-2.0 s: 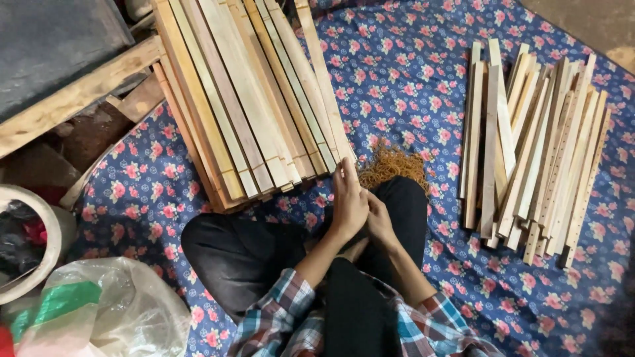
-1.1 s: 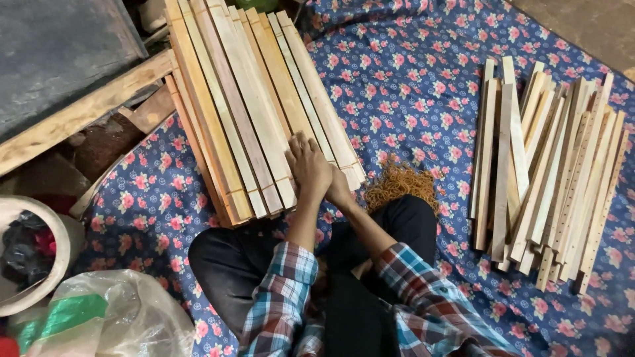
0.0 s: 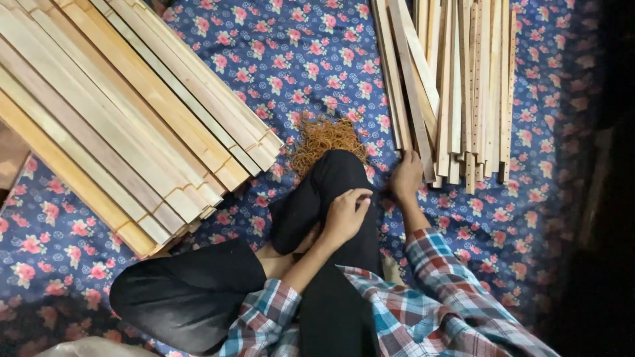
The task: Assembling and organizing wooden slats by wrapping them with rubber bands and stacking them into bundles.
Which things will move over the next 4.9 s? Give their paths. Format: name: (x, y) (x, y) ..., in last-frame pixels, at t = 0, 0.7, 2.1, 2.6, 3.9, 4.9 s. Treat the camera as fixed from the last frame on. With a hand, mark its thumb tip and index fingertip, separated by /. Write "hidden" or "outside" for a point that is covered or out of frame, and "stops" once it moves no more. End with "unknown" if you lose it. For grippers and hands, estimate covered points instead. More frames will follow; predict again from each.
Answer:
pair of pinkish wooden slats: (397, 74) (364, 127) (335, 165) (238, 274) (243, 283) (242, 258)
left hand: (367, 202)/(371, 194) (366, 169)/(364, 162) (316, 233)/(313, 206) (264, 266)/(241, 241) (296, 230)/(276, 212) (302, 193)/(300, 195)
right hand: (404, 162)/(406, 150) (386, 153)/(380, 165) (362, 99)/(357, 125) (276, 207)/(283, 194) (316, 174)/(325, 153) (325, 117)/(328, 116)

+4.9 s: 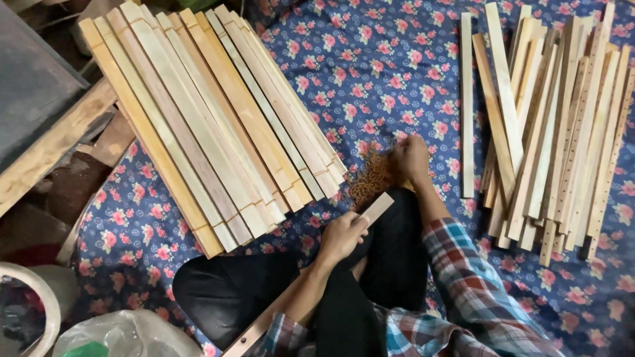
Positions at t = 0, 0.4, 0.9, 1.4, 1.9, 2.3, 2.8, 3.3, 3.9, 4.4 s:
pair of pinkish wooden slats: (303, 281) (299, 290) (291, 307) (282, 307) (290, 329) (259, 327) (199, 236) (226, 190) (282, 182) (319, 265)
tan rubber band: (399, 142) (407, 172) (406, 187) (353, 229) (361, 230) (363, 265) hidden hidden hidden outside
left hand: (367, 226)/(363, 224) (366, 229)/(364, 227) (362, 245)/(361, 238) (338, 228)/(340, 225) (345, 258)/(349, 251) (349, 281)/(352, 275) (355, 294)/(349, 270) (364, 289)/(357, 259) (286, 169)/(277, 148) (346, 268)/(322, 238)
right hand: (399, 146)/(402, 146) (400, 176)/(401, 169) (403, 196)/(410, 170) (359, 244)/(361, 242) (384, 236)/(386, 205) (367, 254)/(363, 242) (359, 301)/(367, 299) (355, 305)/(360, 302) (332, 297)/(331, 290) (432, 209)/(427, 174)

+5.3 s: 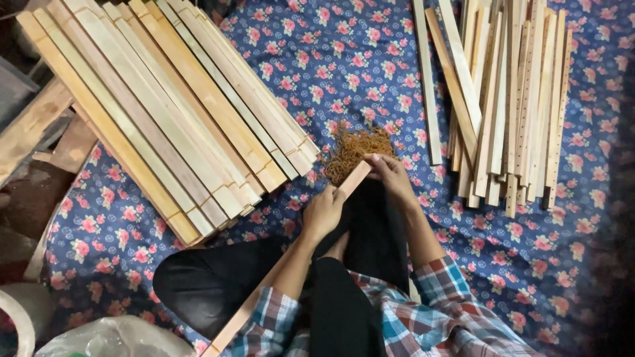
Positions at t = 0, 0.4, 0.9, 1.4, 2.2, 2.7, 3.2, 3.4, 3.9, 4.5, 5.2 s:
pair of pinkish wooden slats: (286, 261) (286, 253) (284, 250) (275, 267) (275, 274) (275, 276) (284, 278) (292, 297) (197, 295) (178, 181) (246, 99)
tan rubber band: (215, 348) (212, 350) (207, 354) outside outside outside outside outside outside (15, 138) hidden
tan rubber band: hidden hidden (343, 120) (375, 143) (357, 178) (346, 203) (341, 213) (343, 217) (338, 266) (339, 258) hidden
left hand: (343, 192)/(338, 198) (335, 190)/(330, 197) (330, 189)/(326, 194) (329, 200)/(326, 201) (329, 214)/(328, 215) (324, 212)/(325, 212) (304, 221)/(313, 216) (325, 247)/(332, 240) (314, 266)/(319, 260) (331, 254)/(313, 256) (331, 204)/(329, 197)
right hand: (373, 155)/(367, 153) (345, 123)/(338, 121) (342, 119)/(343, 119) (375, 144)/(371, 128) (367, 179)/(363, 146) (355, 215)/(359, 203) (385, 227)/(379, 202) (360, 206)/(359, 189) (360, 232)/(358, 224) (337, 283)/(333, 266) (334, 223)/(325, 216)

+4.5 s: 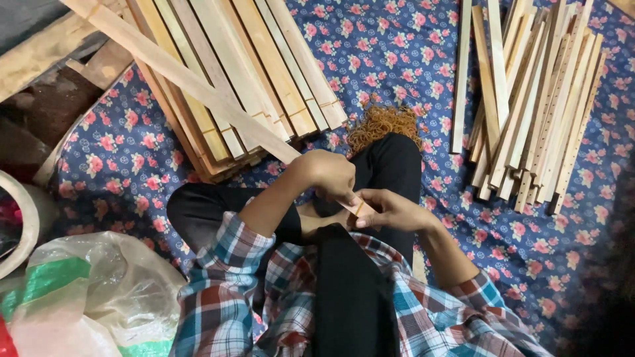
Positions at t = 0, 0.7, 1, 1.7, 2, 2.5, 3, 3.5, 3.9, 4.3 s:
pair of pinkish wooden slats: (220, 104) (294, 46) (279, 26) (278, 47) (274, 33) (268, 39) stops
pair of whitish and yellow wooden slats: (461, 71) (461, 71) (461, 71) (461, 71) (461, 71) (456, 73) (452, 77) (441, 93) (442, 97) (427, 114)
left hand: (350, 203)/(332, 203) (356, 160)/(355, 155) (322, 112)/(321, 105) (303, 106)/(305, 98) (323, 115)/(318, 91) (430, 173)/(439, 164) (440, 153)/(431, 151) (431, 154)/(428, 153) (427, 140)/(428, 150) (411, 178)/(405, 166)
right hand: (354, 227)/(351, 214) (354, 181)/(347, 174) (317, 130)/(319, 125) (298, 130)/(300, 98) (316, 127)/(317, 108) (439, 153)/(446, 146) (429, 160)/(440, 152) (483, 119)/(488, 123) (449, 136)/(458, 126) (420, 139)/(421, 140)

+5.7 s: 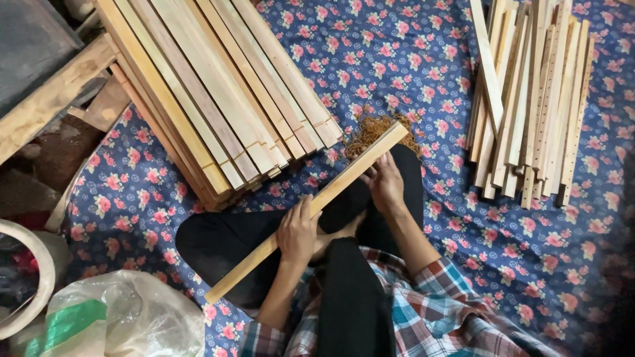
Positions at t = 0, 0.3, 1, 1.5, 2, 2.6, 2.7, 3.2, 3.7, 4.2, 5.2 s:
pair of whitish and yellow wooden slats: (308, 212) (308, 213) (302, 218) (295, 226) (293, 225) (287, 234) (287, 236) (275, 236) (296, 246) (234, 225) (275, 118)
tan rubber band: hidden hidden hidden (404, 125) (393, 129) (400, 140) (391, 151) (356, 174) (370, 177) (365, 213) hidden
left hand: (320, 214)/(309, 197) (322, 215)/(311, 197) (358, 168)/(348, 163) (360, 173)/(354, 179) (359, 178)/(353, 184) (358, 184)/(354, 185) (359, 184)/(355, 185) (331, 164)/(330, 162) (356, 188)/(355, 183) (343, 210)/(346, 211) (277, 100)/(275, 78)
right hand: (384, 155)/(385, 143) (385, 154)/(384, 144) (379, 158)/(374, 155) (403, 127)/(402, 125) (393, 131)/(391, 129) (401, 141)/(400, 124) (394, 150)/(390, 126) (366, 193)/(372, 213) (387, 176)/(387, 171) (389, 195)/(383, 183) (348, 228)/(335, 223)

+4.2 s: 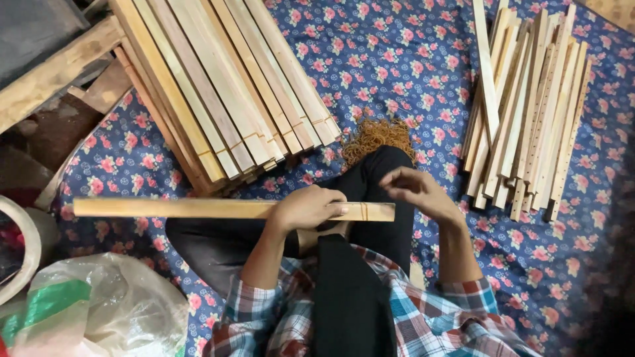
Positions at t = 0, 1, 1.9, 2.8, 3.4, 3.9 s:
pair of whitish and yellow wooden slats: (234, 209) (282, 104) (306, 222) (306, 224) (303, 229) (294, 239)
tan rubber band: (363, 211) hidden (224, 298) (227, 296) (228, 295) (218, 305)
left hand: (342, 206)/(345, 208) (286, 89)/(285, 70) (331, 213)/(316, 204) (359, 178)/(354, 183) (359, 179)/(354, 183) (357, 186)/(353, 189)
right hand: (388, 195)/(382, 184) (345, 226)/(332, 221) (392, 142)/(401, 126) (385, 135)/(386, 134) (415, 126)/(406, 120) (405, 130)/(406, 127)

